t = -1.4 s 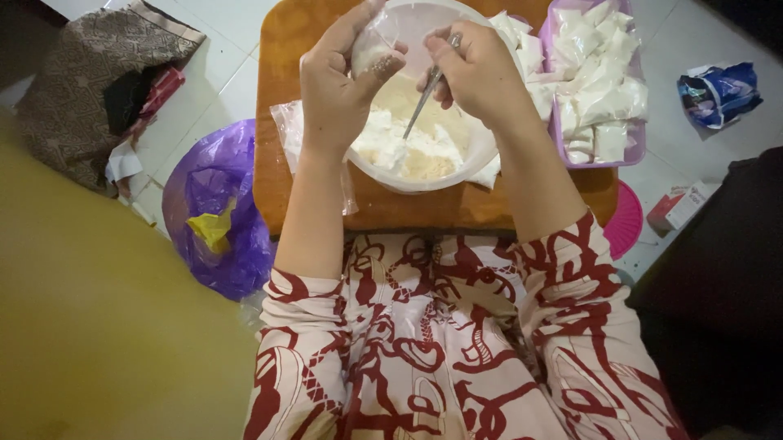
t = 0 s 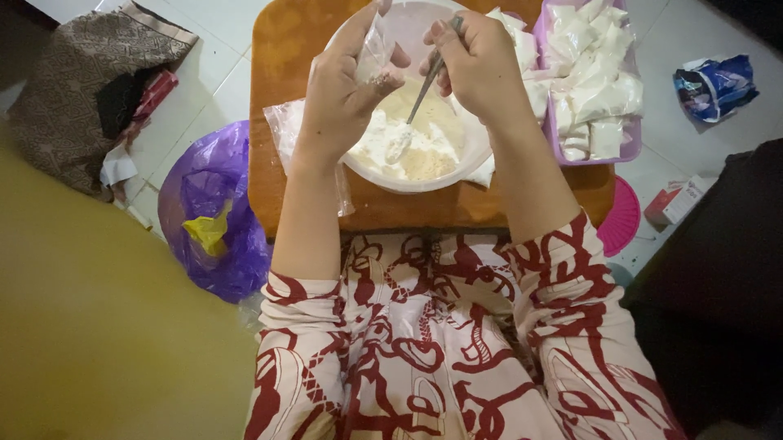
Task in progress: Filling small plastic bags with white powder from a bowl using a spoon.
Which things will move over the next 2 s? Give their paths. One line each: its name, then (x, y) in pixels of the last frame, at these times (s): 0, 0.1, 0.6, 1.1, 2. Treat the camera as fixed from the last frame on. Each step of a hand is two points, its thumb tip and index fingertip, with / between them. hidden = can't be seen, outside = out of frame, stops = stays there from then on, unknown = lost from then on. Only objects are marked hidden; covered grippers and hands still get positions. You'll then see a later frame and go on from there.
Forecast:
metal spoon: (422, 94) (422, 94) (427, 75) (521, 56) (541, 48)
small clear plastic bag: (376, 55) (374, 52) (368, 45) (377, 49) (396, 65)
left hand: (411, 81)/(389, 9) (411, 81)/(385, 24) (401, 65)/(378, 16) (419, 78)/(386, 35) (423, 95)/(410, 39)
right hand: (436, 27)/(427, 43) (436, 27)/(427, 43) (459, 10)/(444, 27) (600, 2)/(582, 6) (623, 3)/outside

